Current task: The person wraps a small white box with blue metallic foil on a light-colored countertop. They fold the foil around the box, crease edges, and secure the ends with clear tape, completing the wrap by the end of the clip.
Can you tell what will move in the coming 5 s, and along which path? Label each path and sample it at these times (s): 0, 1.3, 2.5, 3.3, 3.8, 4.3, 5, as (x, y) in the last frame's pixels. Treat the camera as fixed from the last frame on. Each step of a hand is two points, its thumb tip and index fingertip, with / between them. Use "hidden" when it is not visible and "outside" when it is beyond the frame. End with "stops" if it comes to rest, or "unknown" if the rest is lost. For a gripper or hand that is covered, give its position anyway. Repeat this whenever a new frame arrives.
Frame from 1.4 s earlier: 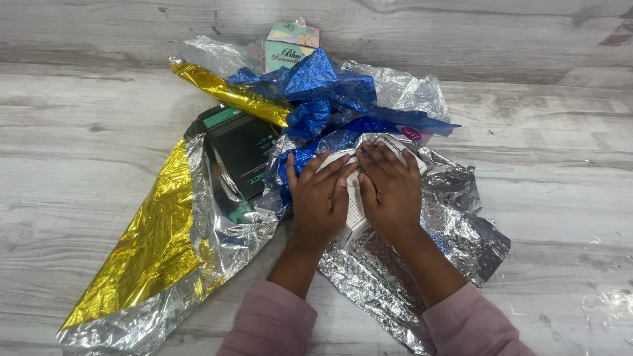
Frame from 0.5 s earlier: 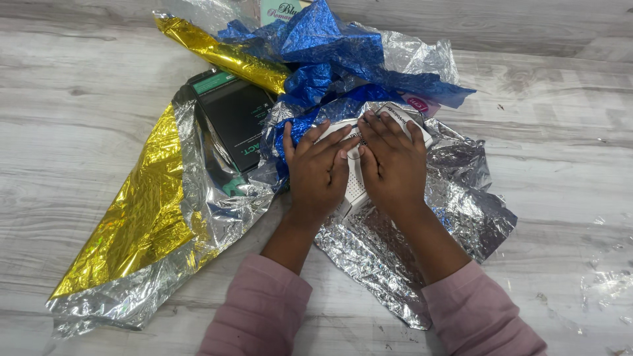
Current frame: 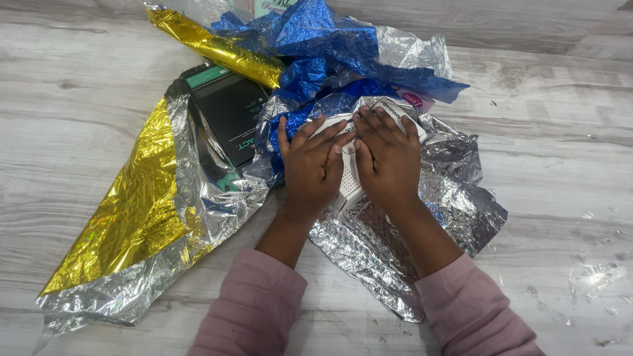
small white box with QR code: (356, 153) (376, 152) (394, 144) (410, 152) (417, 173) (416, 188) (385, 240)
blue and silver foil wrapping sheet: (396, 206) (409, 201) (384, 169) (407, 182) (385, 191) (395, 197) (385, 208)
left hand: (338, 144)/(354, 133) (336, 183)/(338, 162) (281, 159)/(268, 122) (303, 167)/(305, 143) (287, 207)/(296, 209) (340, 180)/(339, 157) (304, 184)/(304, 182)
right hand: (357, 141)/(355, 116) (352, 213)/(359, 172) (412, 199)/(432, 156) (381, 188)/(424, 159) (435, 183)/(443, 201) (398, 211)/(422, 209) (421, 170)/(431, 158)

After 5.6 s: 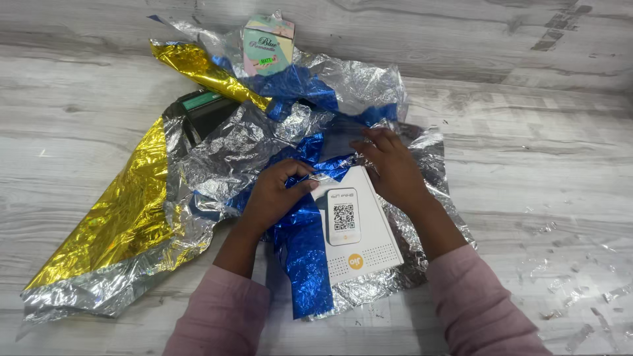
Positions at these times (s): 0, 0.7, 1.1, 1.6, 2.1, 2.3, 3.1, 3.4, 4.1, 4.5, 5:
small white box with QR code: (351, 223) (351, 223) (351, 209) (376, 225) (409, 242) stops
blue and silver foil wrapping sheet: (351, 213) (361, 207) (361, 212) (369, 216) (385, 214) (385, 213) (392, 205) stops
left hand: (314, 186)/(311, 181) (242, 149)/(241, 146) (235, 150)/(234, 151) (312, 243)/(309, 234) (395, 289)/(391, 276) (423, 265)/(420, 257) (368, 118)/(376, 107) (356, 121)/(364, 104) (378, 125)/(373, 123) (373, 123)/(374, 124) (367, 121)/(369, 123)
right hand: (359, 168)/(353, 144) (408, 137)/(412, 124) (332, 249)/(338, 194) (377, 243)/(374, 211) (371, 158)/(377, 158) (373, 149)/(378, 150) (380, 136)/(382, 133) (383, 138)/(382, 133) (380, 142)/(382, 137) stops

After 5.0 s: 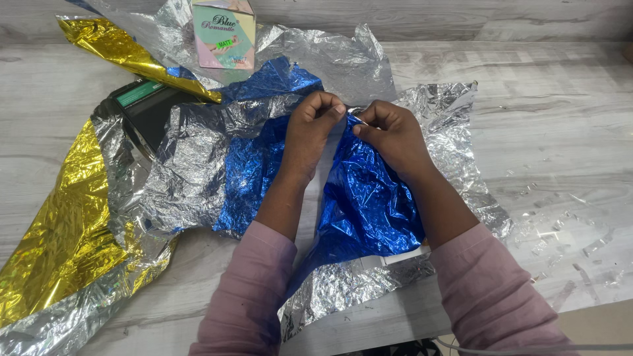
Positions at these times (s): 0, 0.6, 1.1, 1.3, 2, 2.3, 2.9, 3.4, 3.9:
blue and silver foil wrapping sheet: (374, 203) (374, 202) (373, 199) (372, 199) (374, 202) (376, 197) (376, 194) (386, 190) (386, 190)
left hand: (341, 108)/(344, 111) (330, 111)/(333, 116) (326, 119)/(331, 121) (312, 125)/(314, 121) (329, 96)/(335, 100) (335, 98)/(342, 103) (355, 105)/(360, 108) (384, 161)/(385, 148) (389, 201)/(398, 173)
right hand: (355, 130)/(357, 130) (357, 129)/(363, 128) (360, 127)/(367, 127) (362, 126)/(371, 128) (360, 112)/(356, 97) (370, 110)/(367, 103) (384, 131)/(384, 123) (515, 147)/(516, 146) (548, 175)/(545, 172)

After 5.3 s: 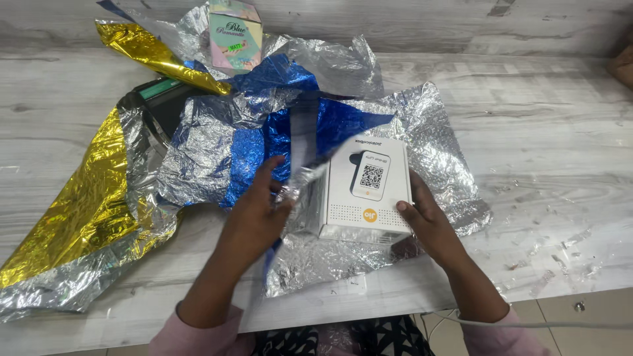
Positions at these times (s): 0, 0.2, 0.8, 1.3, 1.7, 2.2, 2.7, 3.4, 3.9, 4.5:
small white box with QR code: (367, 188) (365, 184) (378, 165) (398, 158) (390, 169) (387, 166) (375, 159) (365, 172) stops
blue and silver foil wrapping sheet: (356, 188) (353, 184) (331, 181) (335, 186) (325, 190) (310, 191) (310, 183) (297, 175) (283, 166) (288, 159)
left hand: (293, 208)/(277, 161) (252, 189)/(231, 152) (343, 283)/(327, 216) (312, 267)/(306, 212) (294, 271)/(291, 214) (423, 218)/(433, 170) (401, 210)/(414, 171) (427, 134)/(403, 132) (416, 133)/(405, 127) (419, 133)/(406, 132)
right hand: (398, 204)/(404, 168) (398, 189)/(407, 160) (361, 208)/(379, 165) (386, 203)/(398, 160) (444, 167)/(457, 143) (440, 179)/(439, 176) (439, 177)/(434, 163) (395, 190)/(397, 173) (393, 221)/(394, 182) (347, 248)/(350, 217)

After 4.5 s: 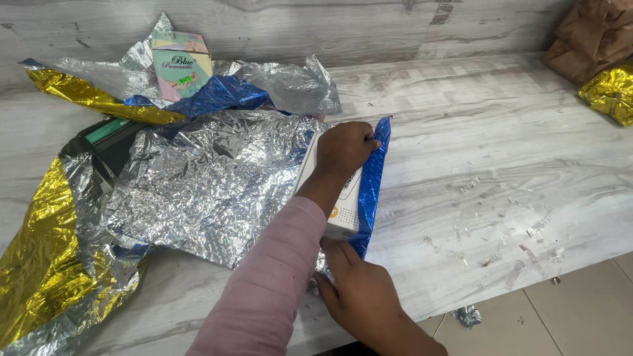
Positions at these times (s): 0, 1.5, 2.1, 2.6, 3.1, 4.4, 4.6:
small white box with QR code: (338, 190) (339, 176) (330, 173) stops
blue and silver foil wrapping sheet: (252, 188) (254, 198) (251, 194) (252, 194) (247, 200) (269, 199) (272, 200)
left hand: (381, 145)/(369, 144) (340, 185)/(328, 154) (356, 220)/(345, 203) (348, 232)/(359, 202) (347, 232)/(358, 203) (205, 114)/(188, 115) (238, 103)/(219, 103)
right hand: (323, 275)/(321, 244) (361, 201)/(365, 177) (362, 185)/(364, 159) (366, 155)/(371, 131) (364, 189)/(361, 176) (364, 192)/(363, 182) (362, 194)/(363, 184)

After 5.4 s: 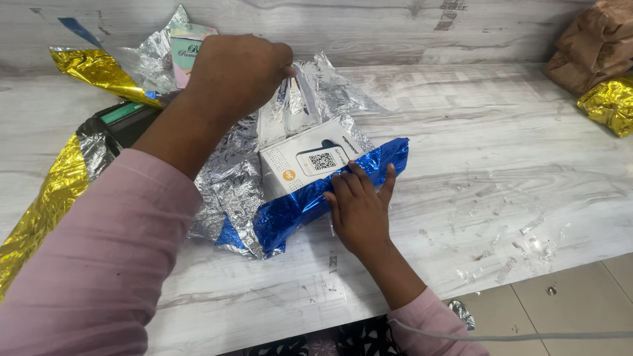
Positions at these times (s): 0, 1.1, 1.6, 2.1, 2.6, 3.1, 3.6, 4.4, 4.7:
small white box with QR code: (310, 164) (346, 146) hidden hidden hidden hidden hidden hidden hidden
blue and silver foil wrapping sheet: (292, 173) (300, 173) (293, 172) (291, 168) (288, 161) (287, 165) (288, 166) (289, 164) (302, 163)
left hand: (293, 70)/(279, 67) (321, 149)/(321, 148) (320, 144)/(321, 138) (321, 163)/(321, 152) (327, 189)/(326, 181) (324, 189)/(326, 179) (316, 177)/(316, 167) (306, 197)/(314, 178) (304, 197)/(314, 179)
right hand: (327, 193)/(334, 180) (306, 199)/(325, 165) (314, 208)/(323, 169) (310, 222)/(311, 180) (322, 220)/(320, 188) (320, 222)/(318, 188) (326, 216)/(330, 162) (387, 130)/(382, 133) (397, 149)/(393, 152)

